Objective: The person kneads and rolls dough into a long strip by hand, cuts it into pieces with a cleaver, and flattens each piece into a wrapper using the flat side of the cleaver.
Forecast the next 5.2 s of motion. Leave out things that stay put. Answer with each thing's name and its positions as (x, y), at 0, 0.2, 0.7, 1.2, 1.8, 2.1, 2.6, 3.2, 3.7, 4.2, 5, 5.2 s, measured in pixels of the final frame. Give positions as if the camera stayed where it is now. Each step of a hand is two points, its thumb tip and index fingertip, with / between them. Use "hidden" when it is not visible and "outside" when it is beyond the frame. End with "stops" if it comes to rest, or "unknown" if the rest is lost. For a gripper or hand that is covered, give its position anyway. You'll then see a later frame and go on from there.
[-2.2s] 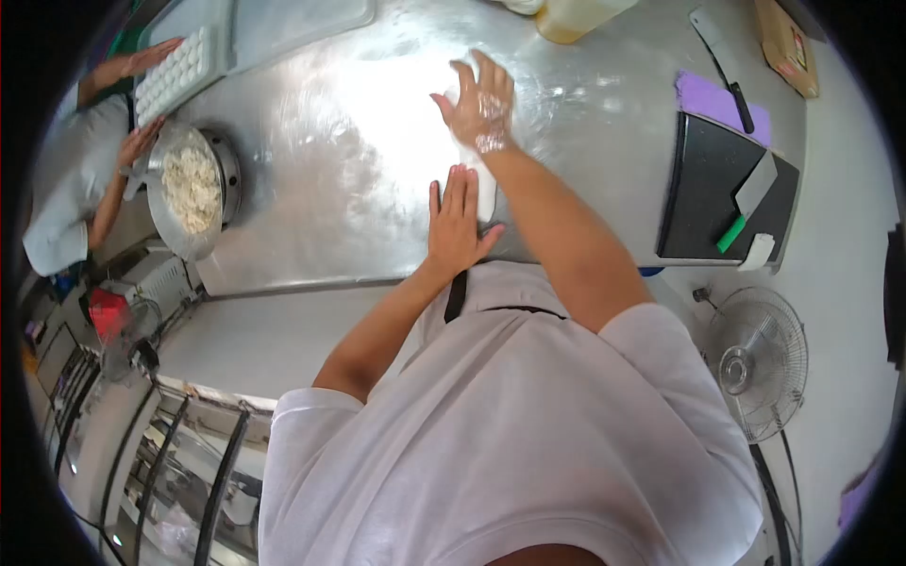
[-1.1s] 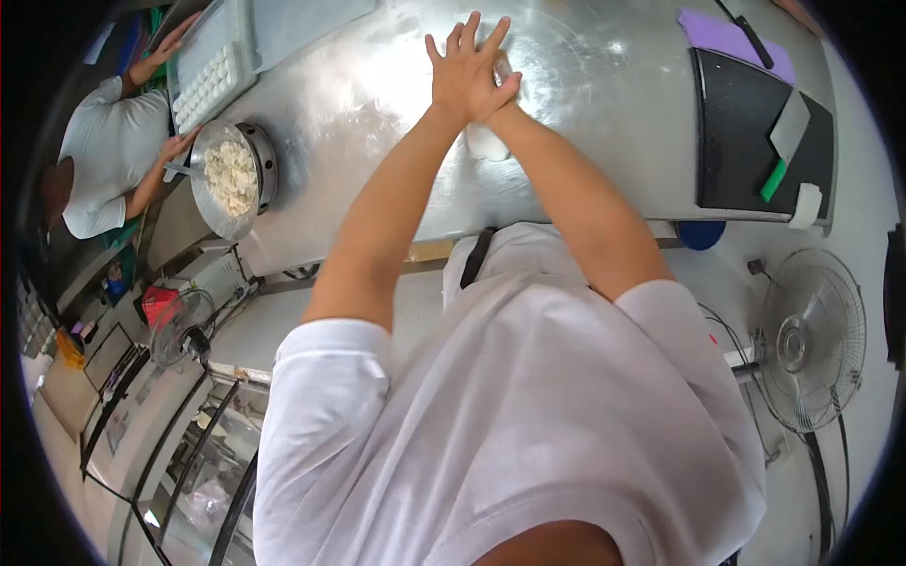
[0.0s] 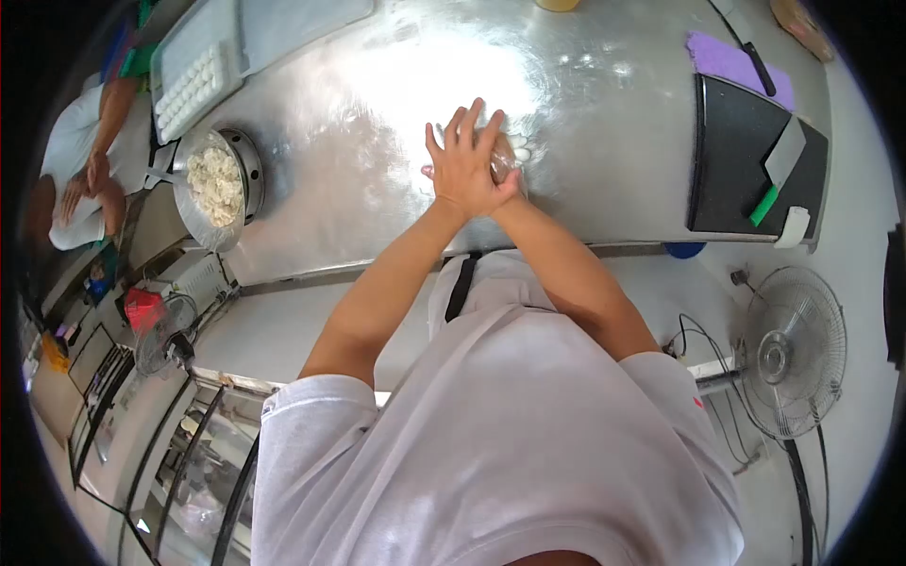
white dough strip: (515, 153) (502, 134) (513, 156) (504, 124) (521, 142) (514, 155) (502, 178) (505, 139) (508, 108) (510, 112) (514, 118) (501, 108)
left hand: (517, 174)/(501, 114) (501, 150)/(476, 93) (517, 179)/(503, 120) (494, 116)/(459, 68) (534, 172)/(513, 138) (528, 172)/(482, 136) (489, 107)/(438, 89) (516, 67)/(458, 24) (519, 98)/(477, 41) (532, 144)/(495, 83) (526, 138)/(491, 84) (506, 118)/(467, 67)
right hand: (435, 177)/(438, 158) (426, 153)/(429, 135) (428, 180)/(431, 161) (429, 146)/(432, 128) (523, 102)/(525, 86) (444, 87)/(462, 53) (458, 108)/(478, 115) (421, 108)/(436, 83) (421, 130)/(433, 102) (430, 162)/(438, 127) (427, 170)/(431, 129) (416, 148)/(419, 110)

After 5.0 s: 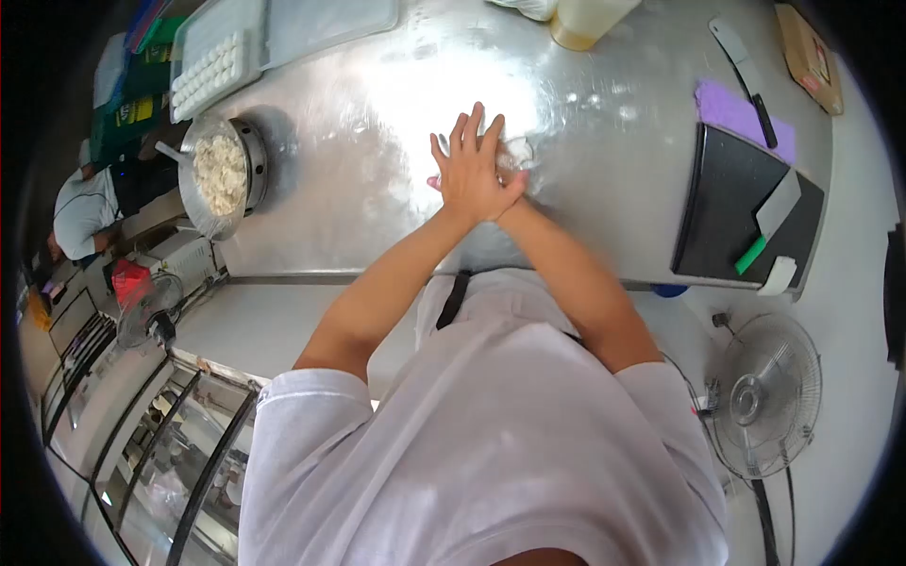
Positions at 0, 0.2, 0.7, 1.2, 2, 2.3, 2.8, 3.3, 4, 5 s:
white dough strip: (515, 153) (505, 142) (515, 156) (506, 131) (494, 103) (489, 92) (502, 119) (514, 148) (522, 159) (494, 171)
oil squeeze bottle: (589, 20) (589, 20) (589, 20) (589, 20) (589, 20) (589, 20) (589, 20) (589, 20) (591, 3) outside
left hand: (525, 174)/(499, 117) (508, 153)/(478, 97) (522, 184)/(499, 129) (505, 138)/(472, 84) (533, 214)/(517, 180) (515, 135)/(511, 88) (542, 165)/(530, 106) (553, 136)/(562, 124) (556, 171)/(534, 120) (506, 176)/(537, 144)
right hand: (426, 192)/(436, 152) (418, 169)/(426, 131) (426, 202)/(427, 146) (427, 168)/(432, 129) (481, 241)/(503, 191) (473, 112)/(498, 67) (500, 117)/(528, 83) (569, 145)/(554, 131) (543, 2)/outside (504, 149)/(525, 111)

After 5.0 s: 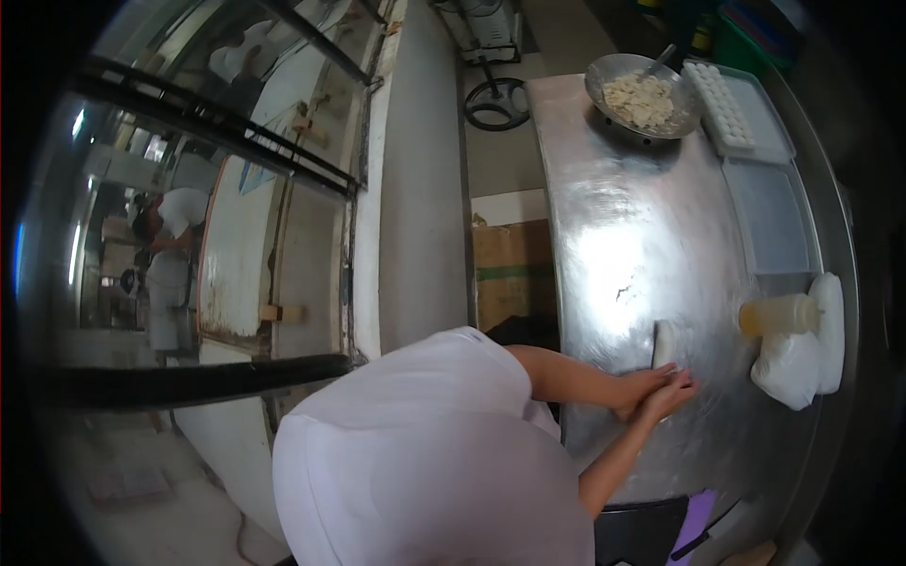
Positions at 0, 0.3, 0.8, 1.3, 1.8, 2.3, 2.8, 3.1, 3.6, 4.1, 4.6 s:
white dough strip: (664, 361) (665, 361) (650, 357) (634, 355) (629, 353) (632, 370) (630, 379) (667, 390) (672, 387) (671, 380) (643, 376)
left hand: (670, 374)/(681, 390) (676, 392)/(692, 390) (634, 409)/(665, 383) (633, 391)/(665, 381) (614, 393)/(644, 390) (614, 397)/(652, 391) (613, 393)/(663, 370) (687, 393)/(725, 356) (695, 365)/(726, 329) (695, 342)/(722, 306) (651, 342)/(677, 323)
right hand: (680, 367)/(698, 377) (676, 369)/(699, 385) (656, 359)/(680, 367) (637, 358)/(663, 364) (623, 354)/(648, 366) (630, 362)/(656, 383) (616, 387)/(646, 406) (677, 406)/(700, 432) (688, 420)/(707, 445) (684, 429)/(709, 447) (641, 308)/(678, 329)

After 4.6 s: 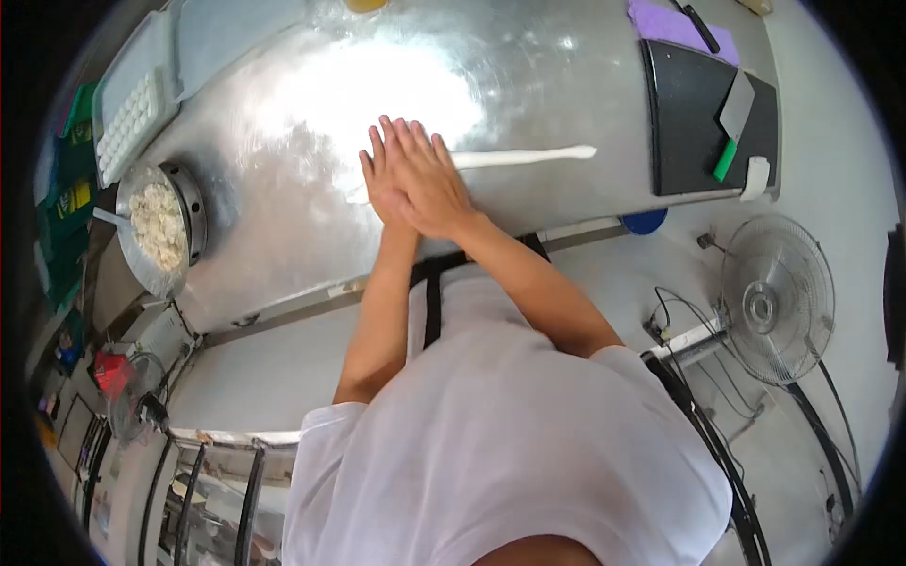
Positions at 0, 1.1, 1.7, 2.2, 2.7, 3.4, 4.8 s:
white dough strip: (474, 160) (465, 130) (463, 121) (470, 153) (461, 163) (482, 105) (590, 36)
green-handled cleaver: (735, 116) (735, 116) (735, 116) (735, 116) (735, 116) (735, 116) (696, 171)
left hand: (426, 155)/(393, 123) (364, 118)/(298, 107) (351, 123)/(290, 115) (407, 157)/(379, 128) (357, 167)/(316, 151) (339, 159)/(294, 169) (544, 161)/(550, 144)
right hand: (381, 202)/(398, 134) (503, 100)/(510, 53) (548, 89)/(567, 48) (349, 198)/(357, 139) (424, 187)/(416, 138) (494, 62)/(517, 15) (697, 215)/(691, 210)

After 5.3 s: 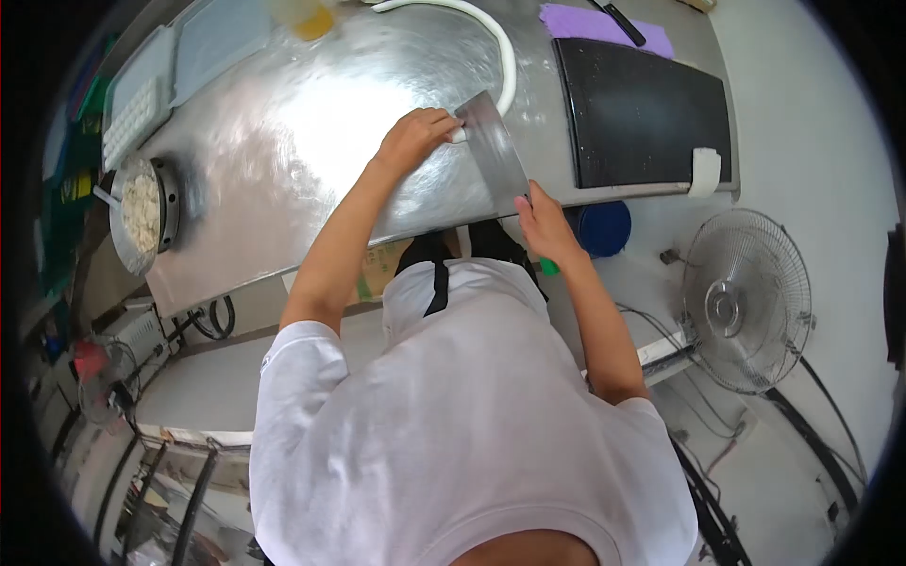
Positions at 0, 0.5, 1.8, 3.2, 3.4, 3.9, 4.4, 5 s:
green-handled cleaver: (498, 160) (555, 181) (685, 189) (639, 179) (653, 165) stops
small dough piece (round wrapper): (457, 134) (503, 100) hidden hidden (631, 165) stops
left hand: (450, 136)/(454, 127) (508, 101)/(513, 81) (661, 180)/(667, 139) (642, 188)/(668, 153) (657, 179)/(688, 151) (659, 186)/(692, 162) (659, 184)/(697, 171) (662, 187)/(688, 154)
right hand: (517, 199)/(522, 197) (548, 221)/(550, 228) (679, 203)/(671, 210) (626, 206)/(640, 203) (638, 194)/(657, 194) (635, 194)/(653, 195) (639, 188)/(652, 192) (642, 202)/(659, 194)

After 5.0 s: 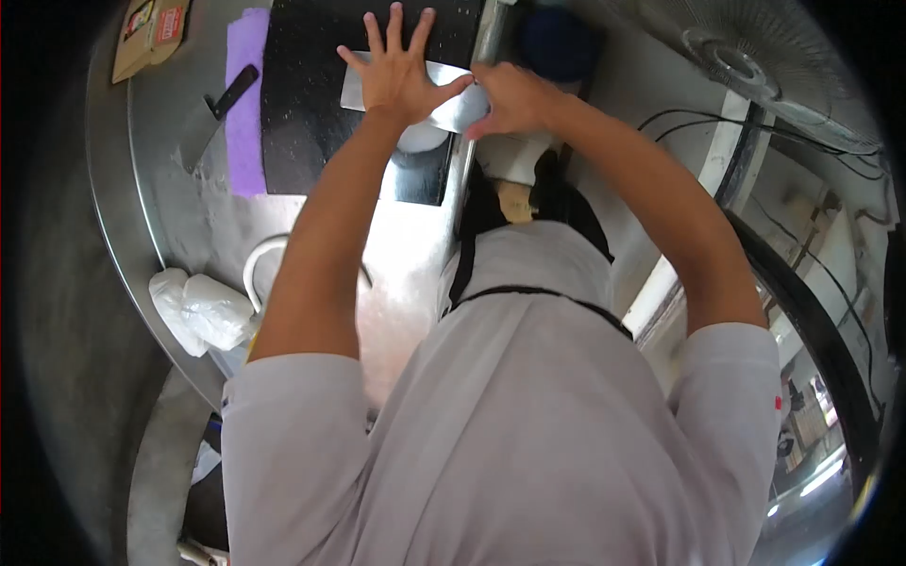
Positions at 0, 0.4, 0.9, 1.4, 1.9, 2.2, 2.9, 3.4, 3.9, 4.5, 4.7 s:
green-handled cleaver: (432, 95) (427, 70) (434, 77) (441, 92) (455, 77) (445, 79) (431, 35) (509, 204) (446, 152) (462, 123) (410, 199)
small dough piece (round wrapper): (420, 134) (422, 125) (421, 127) (425, 133) (423, 124) (421, 123) (417, 115) (415, 127) (403, 148) (294, 170) (294, 170)
left hand: (469, 76)/(418, 11) (463, 58)/outside (462, 70)/outside (466, 82)/(426, 9) (488, 64)/outside (467, 80)/(445, 1) (426, 22)/outside (410, 104)/(413, 95) (392, 131)/(391, 119) (285, 224)/(270, 225) (320, 294)/(314, 286)
right hand: (477, 134)/(481, 80) (472, 92)/(467, 45) (476, 109)/(470, 55) (488, 127)/(486, 73) (498, 114)/(496, 62) (480, 121)/(477, 68) (443, 34)/outside (528, 245)/(531, 209) (464, 174)/(462, 141) (501, 148)/(502, 126) (461, 214)/(454, 190)

